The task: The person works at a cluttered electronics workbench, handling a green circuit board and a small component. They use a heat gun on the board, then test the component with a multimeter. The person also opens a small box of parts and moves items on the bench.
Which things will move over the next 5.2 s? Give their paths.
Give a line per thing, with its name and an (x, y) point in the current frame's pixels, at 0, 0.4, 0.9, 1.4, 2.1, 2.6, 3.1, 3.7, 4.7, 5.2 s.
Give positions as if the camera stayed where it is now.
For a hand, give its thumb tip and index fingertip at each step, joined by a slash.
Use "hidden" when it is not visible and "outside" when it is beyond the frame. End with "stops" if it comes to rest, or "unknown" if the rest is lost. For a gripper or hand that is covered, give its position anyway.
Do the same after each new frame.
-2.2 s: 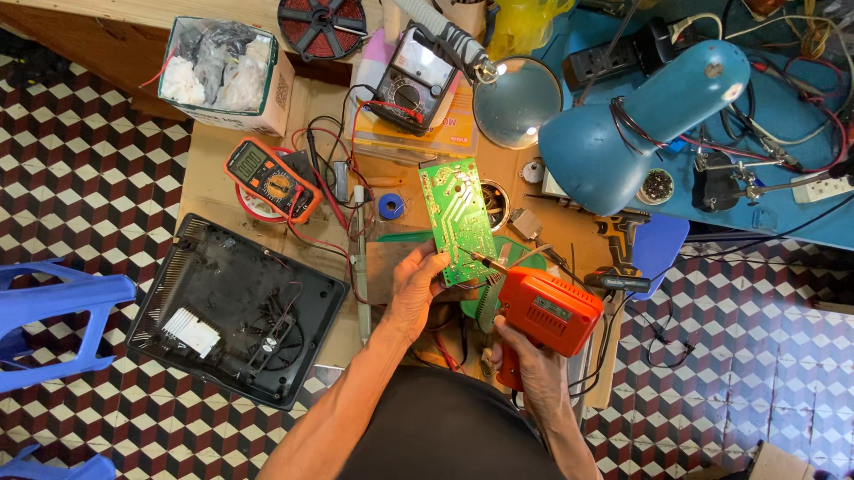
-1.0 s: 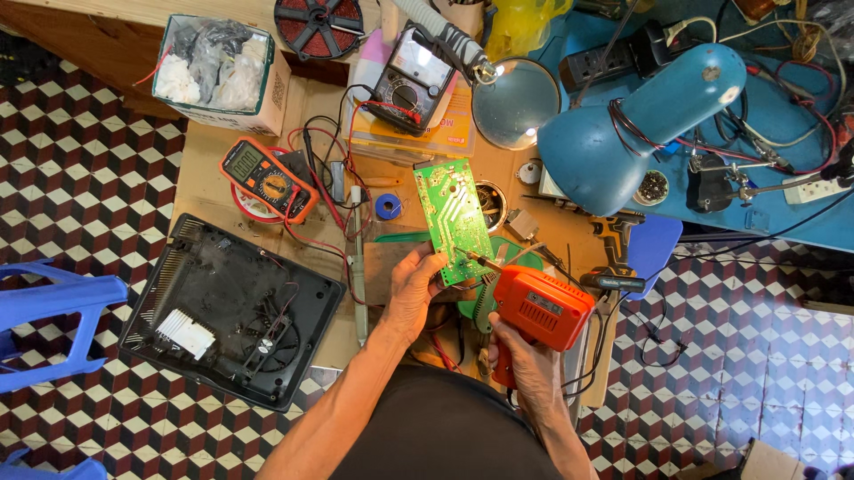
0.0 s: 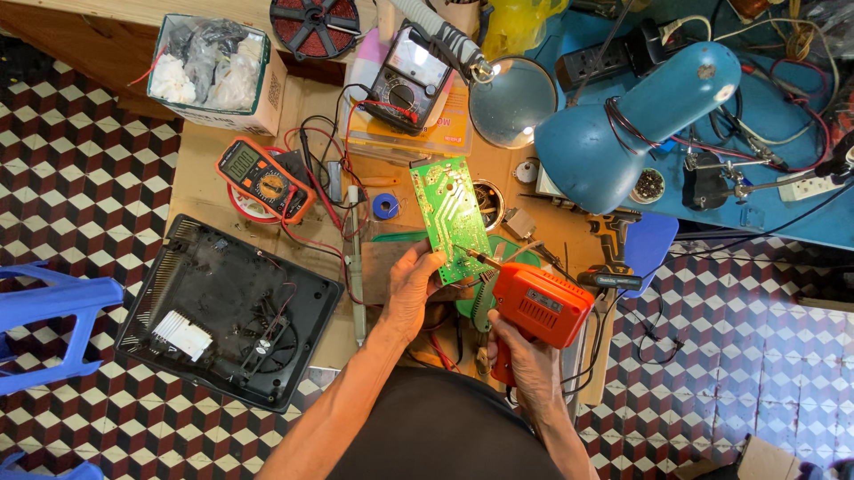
green and yellow circuit board: (451, 219) (456, 217) (461, 219) (463, 218) (466, 219) (468, 220) (469, 222) (471, 223) (463, 229) (464, 229)

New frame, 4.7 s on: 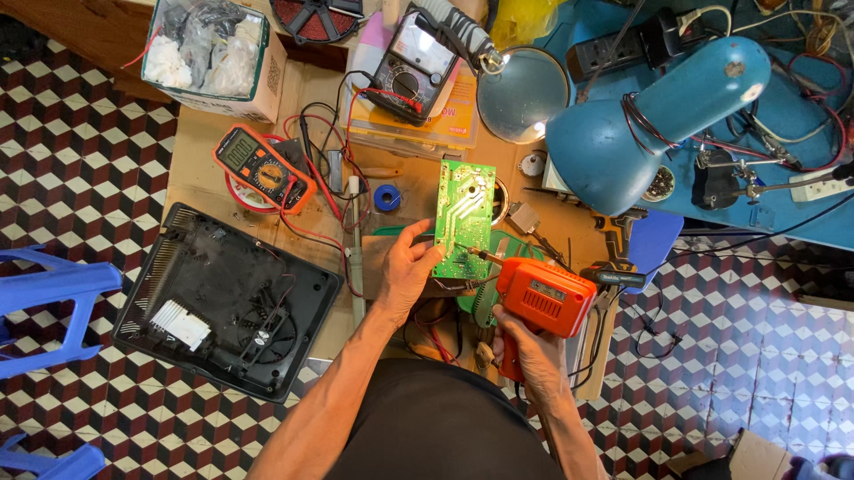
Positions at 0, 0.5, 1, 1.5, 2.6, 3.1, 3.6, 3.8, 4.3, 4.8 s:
orange soldering gun: (542, 303) (542, 303) (542, 303) (583, 314) (693, 268) (609, 299) (540, 290) stops
right hand: (499, 316)/(503, 308) (500, 316)/(502, 310) (500, 317)/(502, 313) (533, 313)/(535, 300) (651, 251)/(650, 256) (559, 302)/(566, 290) (495, 303)/(497, 300) (494, 305)/(496, 306) stops

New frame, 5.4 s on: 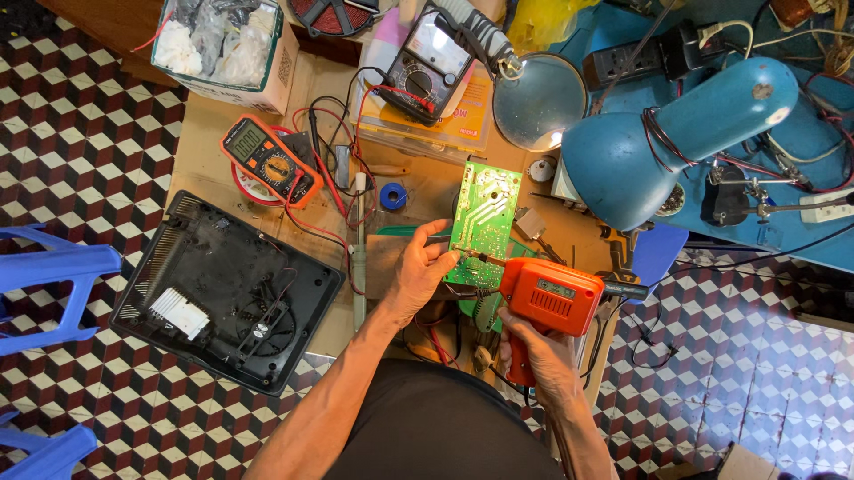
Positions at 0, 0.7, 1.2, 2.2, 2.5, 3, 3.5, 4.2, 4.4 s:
green and yellow circuit board: (483, 225) (480, 231) (478, 235) (452, 220) (451, 209) (438, 223) (434, 225) (440, 231) (437, 233)
orange soldering gun: (547, 301) (546, 300) (544, 300) (671, 376) (654, 334) (598, 270) (607, 266) (606, 251) (598, 250)
left hand: (455, 253)/(447, 223) (456, 254)/(449, 230) (455, 257)/(448, 234) (446, 245)/(438, 221) (452, 240)/(443, 215) (445, 253)/(432, 229) (444, 255)/(429, 231) (449, 263)/(436, 241) (447, 267)/(432, 245)
right hand: (505, 318)/(508, 322) (505, 316)/(507, 316) (504, 317)/(505, 320) (647, 384)/(673, 382) (665, 356)/(699, 356) (591, 290)/(627, 290) (584, 279)/(627, 290) (595, 269)/(625, 273) (592, 276)/(612, 270)

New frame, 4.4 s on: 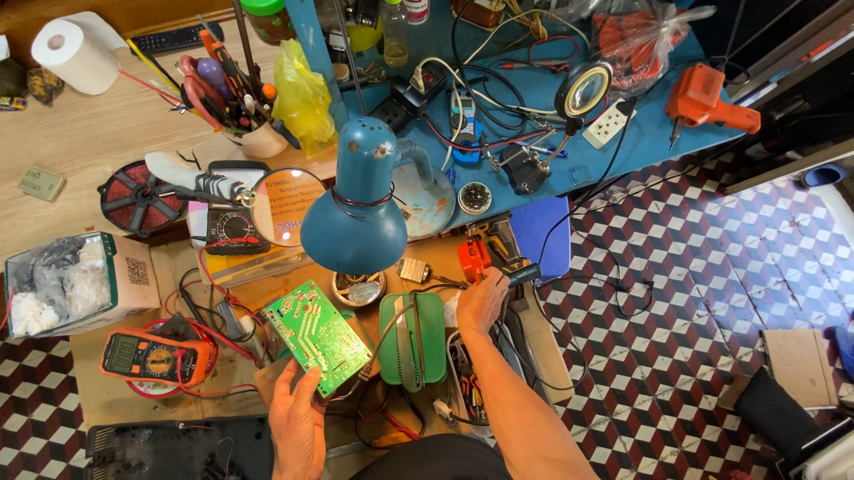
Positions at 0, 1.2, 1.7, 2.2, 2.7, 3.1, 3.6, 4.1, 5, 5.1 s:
green and yellow circuit board: (318, 336) (283, 341) (406, 433) (321, 381) (337, 371) (339, 367) (333, 356) stops
brown wooden block: (336, 361) (336, 361) (336, 361) (336, 361) (344, 363) (343, 344) stops
left hand: (312, 372)/(302, 356) (265, 418)/(253, 377) (301, 463)/(318, 453) (220, 436)/(193, 411) (270, 414)/(284, 397) (258, 439)/(269, 417) outside outside (289, 420)/(262, 403) (305, 409)/(258, 384)
right hand: (479, 286)/(488, 272) (386, 343)/(383, 333) (443, 429)/(431, 411) (314, 432)/(313, 409) (339, 411)/(345, 417) (359, 409)/(363, 412) (364, 438)/(367, 441) (337, 453)/(347, 453) (408, 416)/(418, 421) (410, 402)/(425, 392)

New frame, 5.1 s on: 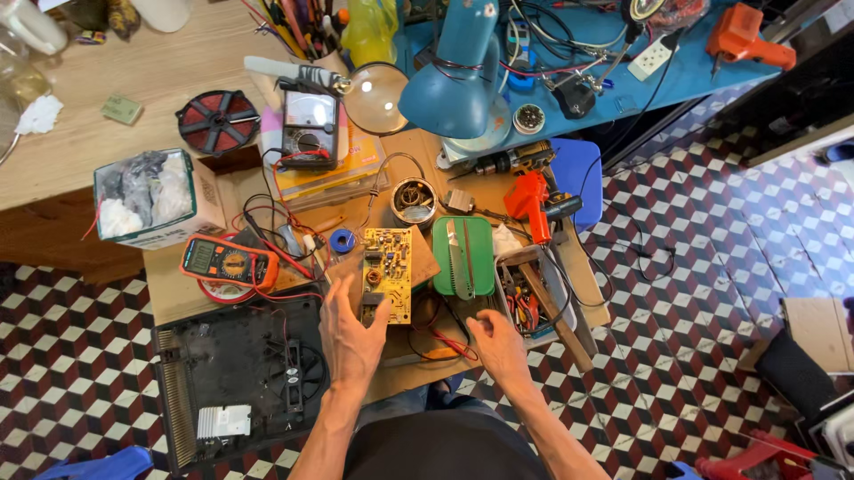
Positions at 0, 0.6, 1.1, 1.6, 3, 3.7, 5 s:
green and yellow circuit board: (387, 275) (389, 281) (391, 294) (404, 298) (384, 293) (382, 287) (364, 284)
brown wooden block: (394, 267) (394, 267) (384, 290) (393, 295) (396, 294) (399, 284) (395, 275)
green-handled serrated metal tool: (460, 259) (460, 259) (460, 259) (460, 259) (460, 259) (460, 259) (531, 281)
left hand: (386, 302)/(347, 277) (393, 316)/(332, 275) (324, 299)/(332, 295) (338, 305)/(338, 311) (373, 331)/(343, 273) (380, 333)/(348, 253) (374, 317)/(345, 246)
right hand: (470, 317)/(480, 315) (401, 299)/(431, 265) (403, 273)/(412, 265) (413, 281)/(409, 278) (418, 290)/(415, 278) (423, 279)/(418, 270) (520, 297)/(522, 296)

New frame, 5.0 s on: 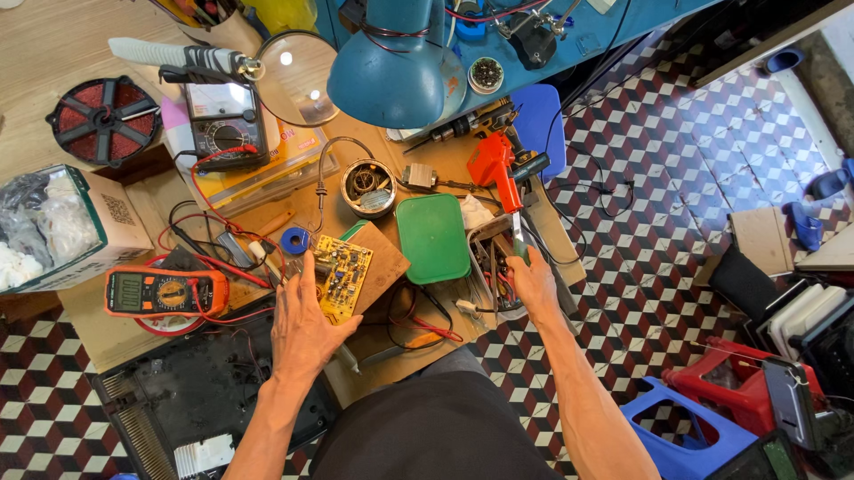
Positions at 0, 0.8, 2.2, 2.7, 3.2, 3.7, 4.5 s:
green and yellow circuit board: (338, 277) (339, 280) (338, 282) (337, 283) (341, 278) (336, 288) (316, 310)
green-handled serrated metal tool: (518, 237) (508, 280) stops
wooden-handled hammer: (523, 260) (523, 260) (523, 260) (523, 272) (591, 288) (574, 272) (513, 256)
black cable with white plug: (523, 301) (523, 301) (602, 266) hidden hidden hidden hidden
left hand: (357, 322)/(304, 251) (359, 323)/(306, 256) (358, 326)/(304, 257) (358, 324)/(302, 255) (361, 320)/(303, 251) (357, 328)/(297, 260) (343, 350)/(261, 300)
right hand: (511, 260)/(512, 257) (510, 301)/(504, 276) (599, 297)/(600, 293) (541, 313)/(547, 291) (595, 329)/(591, 335) (574, 301)/(585, 293) (517, 270)/(523, 247)

